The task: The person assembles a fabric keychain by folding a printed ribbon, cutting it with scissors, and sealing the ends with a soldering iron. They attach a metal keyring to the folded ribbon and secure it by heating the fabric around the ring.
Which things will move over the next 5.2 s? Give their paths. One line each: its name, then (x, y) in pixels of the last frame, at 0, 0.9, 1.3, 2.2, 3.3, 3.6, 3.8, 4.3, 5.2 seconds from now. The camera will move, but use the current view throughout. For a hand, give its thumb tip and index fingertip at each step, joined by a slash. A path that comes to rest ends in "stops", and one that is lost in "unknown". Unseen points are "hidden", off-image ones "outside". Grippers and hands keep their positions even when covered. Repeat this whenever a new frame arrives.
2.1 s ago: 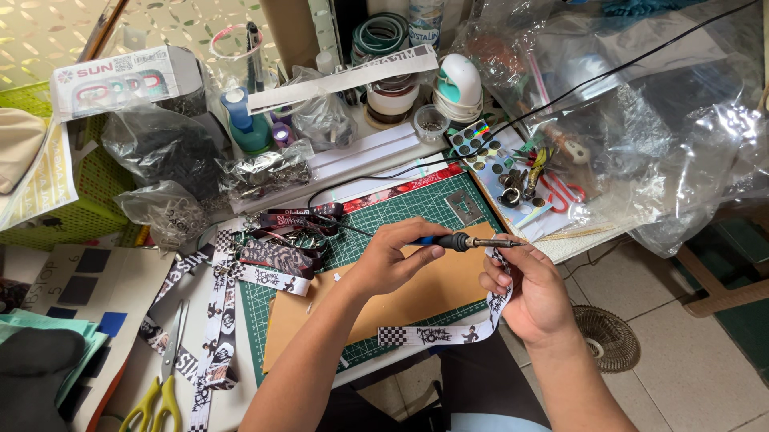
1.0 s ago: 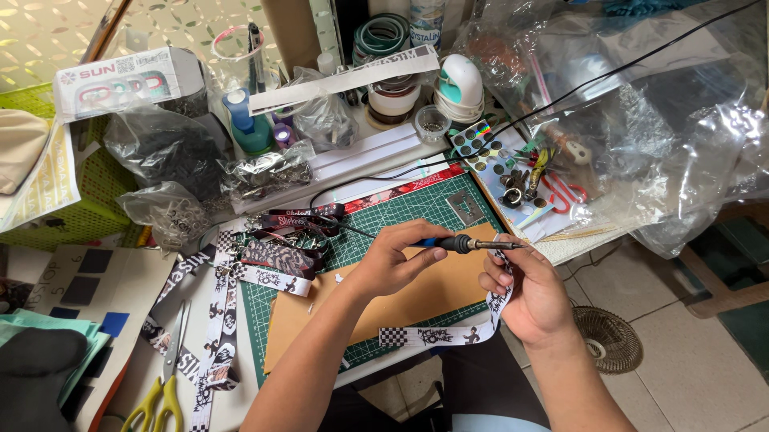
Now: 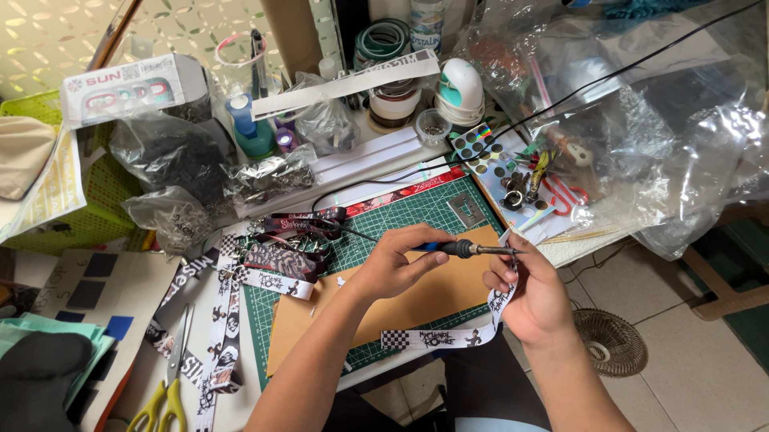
blue and black soldering iron: (445, 247) (449, 195) (449, 201) (440, 195) stops
white printed ribbon with checkered ends: (483, 332) (555, 323) (563, 330) (562, 353) (466, 338) (450, 328) (454, 334) (444, 318) (416, 300)
left hand: (445, 258)/(452, 240) (436, 200)/(450, 189) (432, 196)/(450, 187) (496, 397)/(499, 385) (411, 335)/(408, 309) (440, 325)/(446, 301) (437, 330)/(439, 310) (427, 329)/(428, 314) (356, 297)/(360, 289)
right hand: (519, 239)/(513, 247) (589, 287)/(588, 283) (610, 287)/(609, 282) (663, 276)/(646, 285) (502, 320)/(497, 309) (458, 328)/(463, 317) (456, 323)/(464, 298) (449, 327)/(450, 306) (475, 313)/(469, 298)

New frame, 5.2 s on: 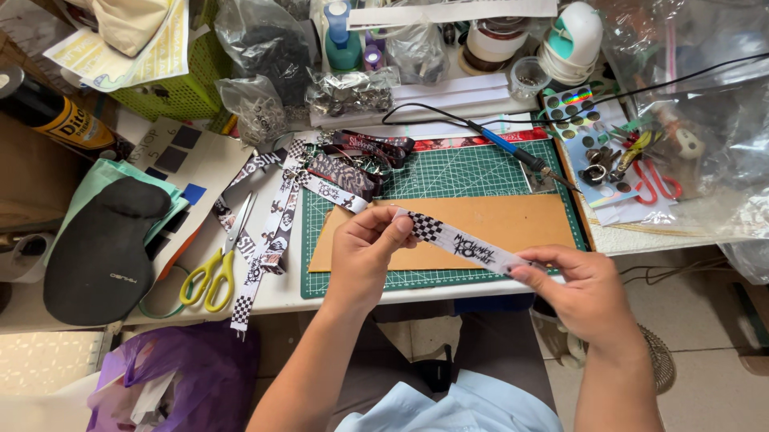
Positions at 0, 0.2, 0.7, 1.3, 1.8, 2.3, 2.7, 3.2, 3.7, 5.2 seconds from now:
white printed ribbon with checkered ends: (463, 245) (465, 244) (456, 252) (459, 273) (461, 282) (460, 264) (460, 268) (458, 270) (459, 279) (460, 240)
left hand: (406, 223)/(411, 218) (405, 225)/(409, 220) (448, 272)/(453, 261) (449, 270)/(454, 262) (432, 252)/(445, 256) (452, 270)/(453, 258) (447, 270)/(447, 265) (441, 259)/(440, 236) (443, 263)/(438, 249) (367, 161)/(379, 160)
right hand: (517, 274)/(515, 259) (527, 267)/(523, 253) (464, 276)/(464, 252) (468, 275)/(466, 264) (468, 269)/(460, 263) (462, 275)/(462, 264) (457, 275)/(460, 253) (459, 260)/(454, 254) (461, 260)/(455, 253) (462, 233)/(458, 229)

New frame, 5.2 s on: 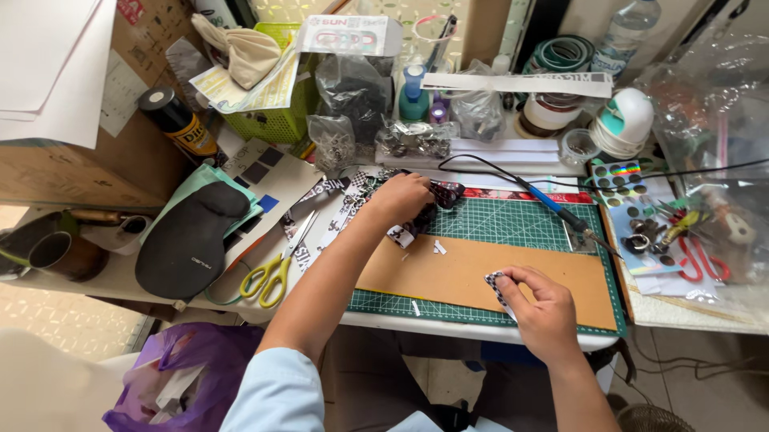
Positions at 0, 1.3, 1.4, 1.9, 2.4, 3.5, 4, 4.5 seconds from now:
white printed ribbon with checkered ends: (497, 288) (504, 290) (505, 296) (499, 308) (494, 314) (508, 307) (498, 311) (493, 335)
metal keyring clasp: hidden (491, 305) (497, 303) (488, 316) (496, 327) (505, 337) (512, 340) (524, 342)
left hand: (418, 203)/(429, 204) (482, 298)/(494, 289) (483, 302)/(494, 295) (481, 312)/(491, 302) (489, 316)/(489, 310) (487, 340)/(495, 326) (488, 335)/(495, 324) (498, 356)/(517, 323)
right hand: (501, 282)/(497, 278) (502, 296)/(509, 288) (502, 299)/(509, 290) (500, 313)/(507, 305) (501, 323)/(506, 309) (508, 340)/(510, 329) (499, 344)/(500, 333) (512, 345)/(507, 342)

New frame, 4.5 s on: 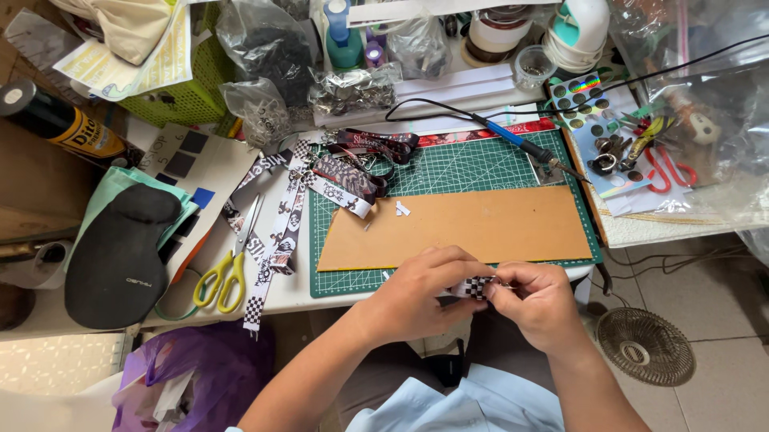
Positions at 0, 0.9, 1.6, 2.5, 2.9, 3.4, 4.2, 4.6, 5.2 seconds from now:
white printed ribbon with checkered ends: (470, 287) (481, 261) (461, 281) (451, 283) (462, 289) (467, 292) (466, 295) (433, 252) (460, 258)
left hand: (477, 309)/(491, 273) (481, 291)/(476, 275) (471, 313)/(476, 265) (471, 300)/(474, 268) (481, 311)/(481, 279) (469, 281)/(472, 278) (469, 294)/(472, 273) (477, 317)/(488, 295) (475, 305)/(470, 292)
right hand: (491, 290)/(485, 288) (494, 284)/(492, 273) (488, 287)/(483, 280) (489, 292)/(485, 293) (493, 292)/(485, 293) (485, 291)/(478, 286) (489, 300)/(481, 292) (489, 308)/(493, 301) (500, 290)/(503, 279)

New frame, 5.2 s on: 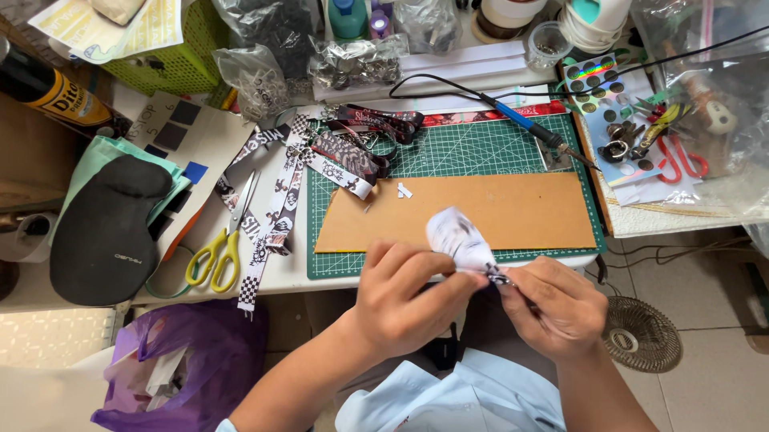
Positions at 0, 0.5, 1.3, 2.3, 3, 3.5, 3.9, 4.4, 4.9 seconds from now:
white printed ribbon with checkered ends: (465, 244) (483, 253) (484, 271) (455, 275) (450, 275) (470, 266) (468, 272) (450, 263) (445, 181)
metal keyring clasp: hidden hidden hidden (492, 279) hidden hidden (515, 274) hidden hidden
left hand: (479, 292)/(476, 279) (475, 293)/(480, 282) (475, 314)/(489, 299) (462, 302)/(472, 256) (460, 261)/(464, 232) (471, 266)/(475, 251) (482, 294)/(488, 267) (466, 260)/(474, 230) (444, 235)/(453, 228)
right hand: (504, 277)/(507, 266) (490, 283)/(493, 272) (497, 290)/(502, 290) (482, 285)/(476, 274) (485, 267)/(473, 271) (486, 269)/(480, 260) (489, 273)/(480, 264) (475, 259)/(470, 253) (479, 231)/(469, 220)

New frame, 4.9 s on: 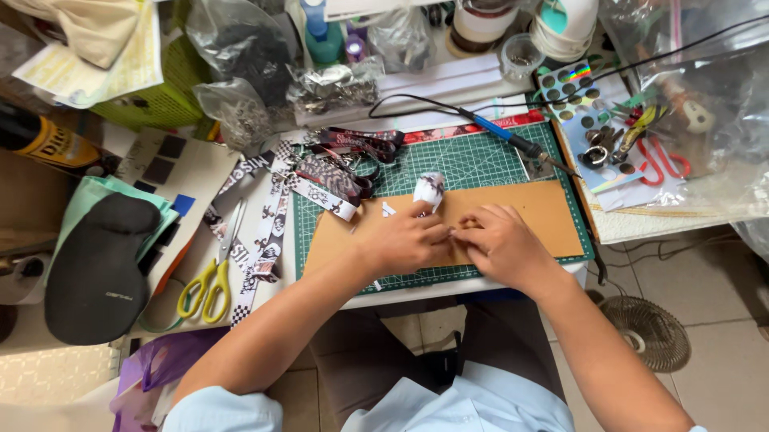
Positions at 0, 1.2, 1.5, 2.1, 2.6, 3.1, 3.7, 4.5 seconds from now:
white printed ribbon with checkered ends: (430, 196) (439, 241) (442, 241) (367, 246) (444, 246) stops
left hand: (434, 249)/(442, 242) (440, 252)/(442, 242) (439, 253)/(440, 248) (445, 264)/(438, 256) (432, 264)/(439, 251) (423, 269)/(439, 249) (449, 258)/(440, 255) (444, 260)/(437, 255)
right hand: (467, 244)/(457, 233) (461, 254)/(450, 240) (470, 254)/(451, 244) (473, 262)/(452, 245) stops

